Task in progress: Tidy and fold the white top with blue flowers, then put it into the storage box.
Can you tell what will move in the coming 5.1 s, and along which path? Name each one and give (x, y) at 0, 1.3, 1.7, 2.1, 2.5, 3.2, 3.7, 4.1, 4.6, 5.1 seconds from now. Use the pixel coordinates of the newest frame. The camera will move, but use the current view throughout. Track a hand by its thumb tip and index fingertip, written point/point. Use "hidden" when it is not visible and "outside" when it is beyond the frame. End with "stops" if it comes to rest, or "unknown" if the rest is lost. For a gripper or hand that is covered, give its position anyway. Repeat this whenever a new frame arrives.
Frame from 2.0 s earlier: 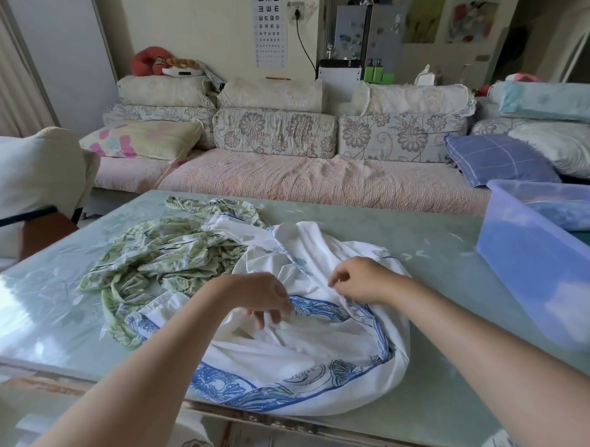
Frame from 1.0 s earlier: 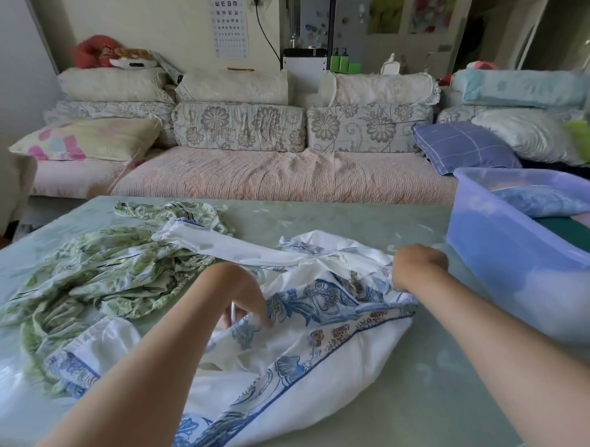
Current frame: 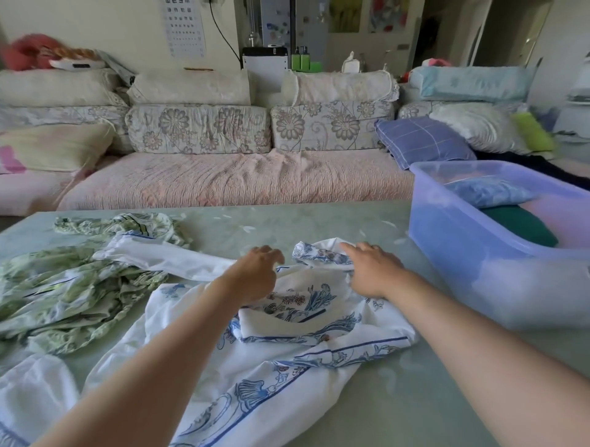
white top with blue flowers: (281, 323) (260, 308) (253, 298) (238, 304) (226, 300) (257, 300) (254, 301) (237, 269) (241, 277) (252, 300)
left hand: (267, 268)/(277, 262) (265, 272)/(251, 250) (222, 273)/(227, 246) (181, 271)/(180, 265) (205, 254)/(214, 238) (268, 291)/(279, 267) (266, 274)/(276, 271) (278, 291)/(286, 269) (252, 322)/(254, 312) (208, 389)/(215, 335)
right hand: (352, 274)/(341, 242) (309, 287)/(314, 279) (344, 260)/(343, 236) (247, 296)/(263, 268) (281, 267)/(299, 262) (345, 223)/(349, 230) (293, 335)/(293, 316) (372, 259)/(364, 258) (293, 306)/(259, 276) (320, 297)/(293, 292)

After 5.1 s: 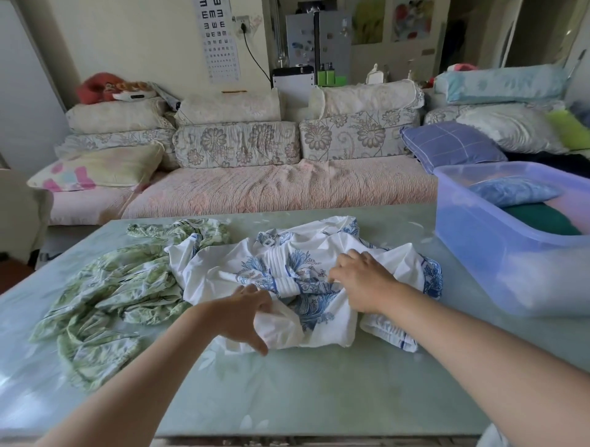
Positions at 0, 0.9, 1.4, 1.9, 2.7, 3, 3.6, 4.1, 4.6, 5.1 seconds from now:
white top with blue flowers: (295, 286) (290, 313) (296, 320) (284, 329) (312, 309) (312, 310) (305, 296) (306, 294) (316, 285) (314, 281)
left hand: (263, 354)/(266, 314) (223, 358)/(213, 373) (253, 349)/(262, 346) (225, 352)/(197, 393) (266, 252)/(260, 259) (270, 235)/(273, 230) (261, 215)/(260, 214) (289, 243)/(282, 227) (252, 243)/(253, 237) (265, 240)/(265, 234)
right hand: (353, 284)/(329, 280) (339, 347)/(345, 364) (308, 330)/(298, 288) (288, 311)/(297, 313) (328, 255)/(335, 250) (332, 229)/(323, 221) (305, 199)/(299, 190) (315, 232)/(325, 233) (318, 225)/(306, 218) (300, 213)/(303, 210)

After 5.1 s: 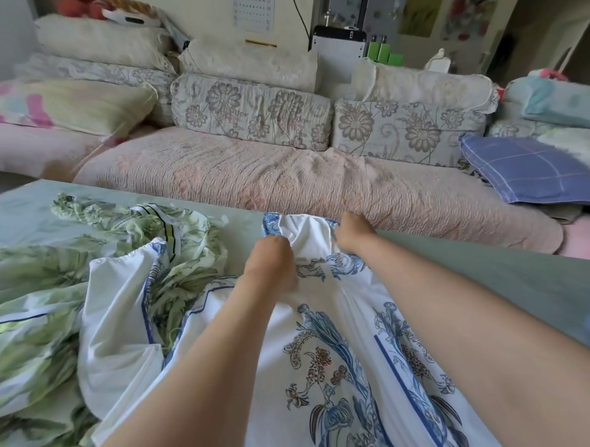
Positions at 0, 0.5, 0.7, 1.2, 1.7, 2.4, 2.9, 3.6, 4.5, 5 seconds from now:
white top with blue flowers: (355, 359) (360, 357) (364, 360) (366, 373) (396, 431) outside outside outside outside outside
left hand: (282, 270)/(284, 258) (274, 248)/(284, 241) (267, 230)/(274, 180) (286, 270)/(296, 233) (294, 248)/(305, 259) outside/(336, 407) (364, 323)/(367, 318) (393, 352)/(394, 319) (342, 347)/(332, 300) (335, 297)/(328, 272)
right hand: (343, 231)/(345, 226) (327, 221)/(321, 217) (337, 271)/(336, 270) (292, 289)/(306, 279) (406, 288)/(412, 297) (396, 440)/(372, 393) (401, 388)/(378, 332) (387, 358)/(388, 340) (375, 427)/(345, 320) (364, 311)/(361, 269)

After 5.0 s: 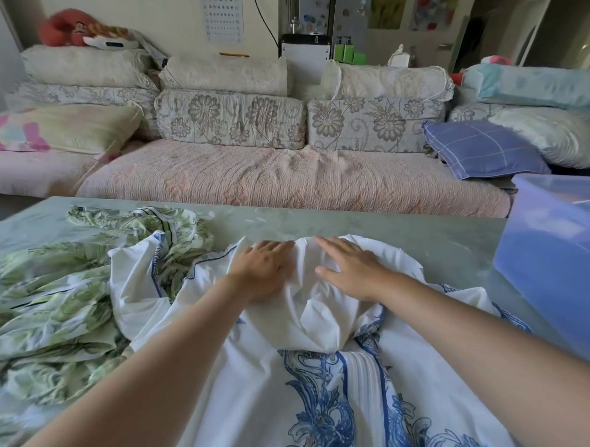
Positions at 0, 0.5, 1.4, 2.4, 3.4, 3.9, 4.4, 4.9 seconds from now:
white top with blue flowers: (350, 359) (338, 344) (342, 350) (345, 355) (342, 350) (383, 347) (376, 350) (371, 362)
left hand: (293, 258)/(291, 243) (271, 248)/(275, 227) (277, 276)/(281, 279) (292, 272)/(291, 283) (336, 281)/(323, 247) (333, 266)/(321, 241) (247, 262)/(252, 257) (169, 296)/(174, 301)
right hand: (316, 267)/(315, 238) (326, 255)/(324, 229) (344, 277)/(340, 271) (349, 270)/(352, 280) (393, 261)/(380, 254) (346, 255)/(344, 235) (292, 265)/(296, 239) (211, 353)/(233, 283)

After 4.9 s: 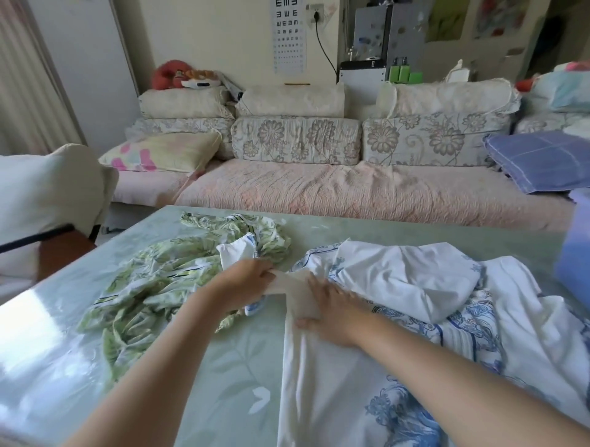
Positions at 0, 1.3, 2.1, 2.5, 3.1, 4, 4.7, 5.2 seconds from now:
white top with blue flowers: (424, 336) (393, 350) (412, 369) (427, 368) (427, 362) (422, 354) (410, 344) (410, 346)
left hand: (271, 273)/(273, 278) (127, 338)/(149, 320) (241, 267)/(263, 262) (303, 312)/(310, 303) (274, 288)/(313, 264) (288, 279)/(283, 270) (246, 244)/(251, 242) (357, 292)/(353, 267)
right hand: (297, 318)/(311, 271) (233, 332)/(230, 307) (232, 294)/(237, 277) (402, 297)/(404, 301) (432, 261)/(430, 258) (415, 315)/(418, 282) (398, 301)/(393, 271) (409, 302)/(405, 273)

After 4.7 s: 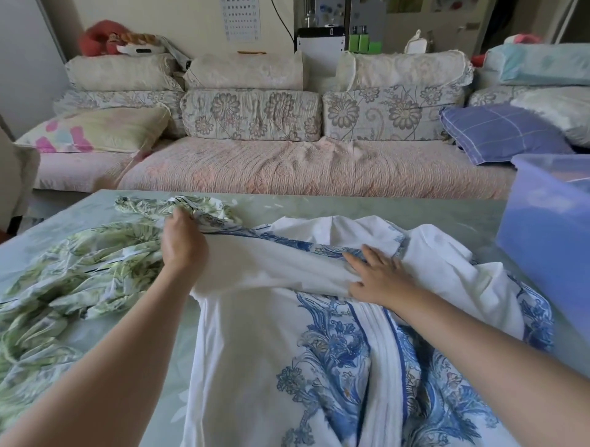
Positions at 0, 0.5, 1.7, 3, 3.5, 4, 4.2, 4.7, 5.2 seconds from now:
white top with blue flowers: (360, 323) (359, 324) (368, 379) (349, 332) (374, 352) (363, 344) (363, 340) (361, 345) (359, 340)
left hand: (180, 229)/(186, 226) (305, 273)/(303, 247) outside (492, 321)/(479, 303) (508, 260)/(495, 257) (299, 272)/(294, 255) (340, 312)/(334, 282) (231, 266)/(248, 267) (307, 294)/(310, 270)
right hand: (348, 279)/(344, 249) (357, 279)/(355, 249) outside (524, 299)/(506, 280) (515, 219)/(512, 207) (445, 301)/(424, 269) (424, 319)/(404, 267) (446, 296)/(397, 270) (404, 295)/(405, 273)

